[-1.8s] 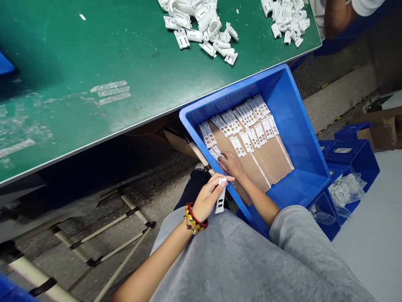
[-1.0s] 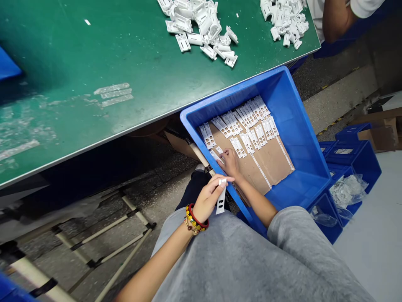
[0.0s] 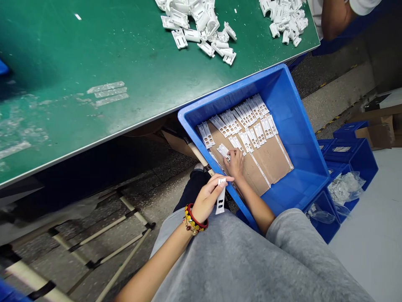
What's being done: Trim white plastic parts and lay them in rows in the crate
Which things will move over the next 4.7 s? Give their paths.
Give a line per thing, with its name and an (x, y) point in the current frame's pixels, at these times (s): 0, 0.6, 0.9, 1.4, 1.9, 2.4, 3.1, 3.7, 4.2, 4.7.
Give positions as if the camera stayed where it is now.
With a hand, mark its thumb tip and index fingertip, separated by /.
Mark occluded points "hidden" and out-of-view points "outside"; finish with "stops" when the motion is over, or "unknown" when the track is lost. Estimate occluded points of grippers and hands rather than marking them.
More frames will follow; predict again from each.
bunch of white plastic strips: (221, 197) (220, 198) (220, 199) (218, 205) (65, 254) hidden hidden hidden hidden hidden
left hand: (226, 181)/(236, 180) (225, 181)/(234, 182) (224, 181)/(234, 181) (224, 185)/(233, 186) (39, 219)/(94, 212) unknown
right hand: (226, 156)/(227, 154) (226, 155)/(222, 151) (224, 159)/(223, 149) (226, 162)/(226, 149) (205, 144)/(209, 126) unknown

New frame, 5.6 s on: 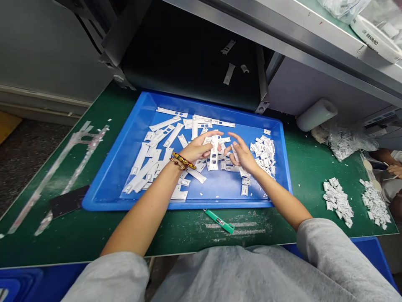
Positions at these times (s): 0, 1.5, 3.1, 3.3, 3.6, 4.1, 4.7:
bunch of white plastic strips: (214, 154) (219, 152) (305, 275) (319, 299) outside outside outside
white slotted plastic strip: hidden hidden outside (333, 293) (313, 275) (315, 268) (367, 299)
left hand: (216, 148)/(224, 136) (219, 145)/(223, 137) (310, 271)/(303, 258) (324, 294)/(313, 286) outside/(315, 292) outside/(326, 301) outside
right hand: (231, 143)/(227, 139) (219, 159)/(220, 144) (354, 290)/(342, 281) (331, 276)/(327, 273) (306, 265)/(305, 262) (305, 264)/(304, 261) outside

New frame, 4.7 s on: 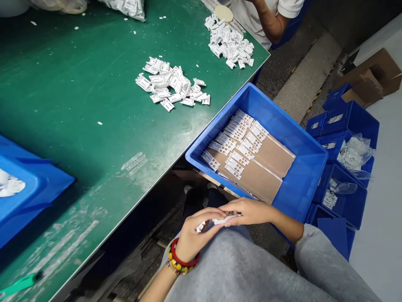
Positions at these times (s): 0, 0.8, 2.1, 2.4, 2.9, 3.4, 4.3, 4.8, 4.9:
bunch of white plastic strips: (206, 224) (183, 230) (184, 232) (185, 231) (185, 231) (187, 229) stops
white slotted plastic strip: (226, 219) (226, 171) stops
left hand: (224, 223)/(227, 221) (205, 223)/(204, 217) (204, 225)/(204, 222) (205, 223)/(205, 220) (204, 222)/(205, 221) stops
right hand: (223, 232)/(213, 223) (227, 174)/(227, 171) (227, 177)/(230, 176) (228, 176)/(230, 175) (228, 176)/(228, 173) (232, 168)/(233, 166) (241, 156)/(240, 157) (246, 150)/(245, 149) (248, 148)/(247, 146)

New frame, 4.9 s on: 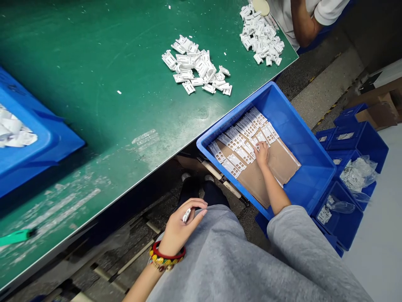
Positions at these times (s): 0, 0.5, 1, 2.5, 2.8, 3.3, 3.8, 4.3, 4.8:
bunch of white plastic strips: (187, 215) (187, 214) (186, 213) (168, 238) (106, 260) outside outside outside hidden
left hand: (205, 210)/(206, 210) (205, 209)/(207, 209) (205, 207)/(206, 207) (149, 213)/(172, 210) (59, 257)/(108, 224) outside outside outside unknown
right hand: (256, 147)/(254, 146) (259, 144)/(258, 143) (260, 142)/(260, 140) (244, 145)/(240, 139) (86, 272)/(119, 261) outside outside unknown

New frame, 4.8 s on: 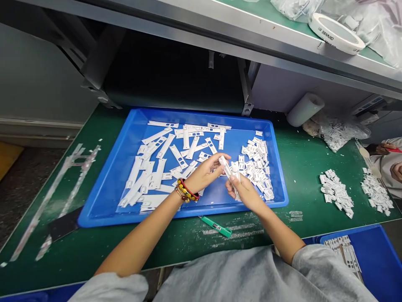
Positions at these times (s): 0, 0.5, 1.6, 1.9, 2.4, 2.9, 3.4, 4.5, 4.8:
bunch of white plastic strips: (236, 177) (234, 193) (258, 176) (235, 183) (229, 214) (249, 204) (257, 184) (242, 192) (251, 180)
white slotted plastic strip: hidden hidden (228, 152) (227, 172) hidden hidden hidden hidden hidden
white slotted plastic strip: hidden hidden hidden hidden hidden (222, 148) (222, 148) (222, 142) (216, 155)
left hand: (227, 167)/(232, 163) (224, 184)/(228, 187) (228, 144)/(230, 137) (227, 172)/(233, 161) (217, 205)/(225, 202) (222, 173)/(227, 171) (226, 171)/(216, 187) (225, 150)/(221, 150) (222, 160)/(219, 157)
right hand: (229, 177)/(221, 185) (228, 196)/(226, 199) (249, 174)/(246, 176) (226, 184)/(223, 183) (222, 221)/(222, 224) (242, 213)/(239, 208) (245, 187)/(246, 181) (237, 194)/(232, 193) (242, 182)/(244, 192)

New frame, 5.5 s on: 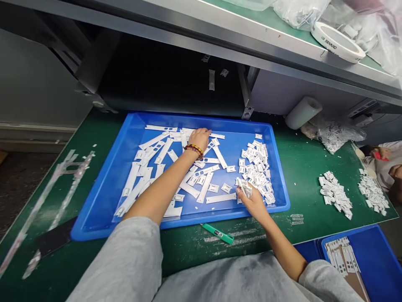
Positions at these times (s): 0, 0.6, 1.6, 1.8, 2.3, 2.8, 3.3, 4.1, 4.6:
bunch of white plastic strips: (244, 188) (249, 185) (223, 212) (227, 211) (244, 198) (244, 196) (234, 193) (239, 194) (247, 193)
white slotted plastic strip: hidden hidden hidden hidden hidden (217, 173) (222, 182) hidden hidden
left hand: (209, 139)/(214, 133) (219, 157)/(216, 160) (211, 212)/(219, 209) (212, 212)/(222, 207) (213, 161)/(218, 161) (220, 172)/(220, 169) (221, 180)/(224, 167) (219, 167)/(225, 172) (204, 136)/(209, 127)
right hand: (237, 190)/(238, 195) (240, 186)/(236, 184) (222, 218)/(214, 211) (222, 219)/(217, 218) (237, 200)/(236, 195) (234, 191)/(237, 192) (219, 195)/(226, 192) (231, 191)/(228, 191) (238, 190)/(242, 188)

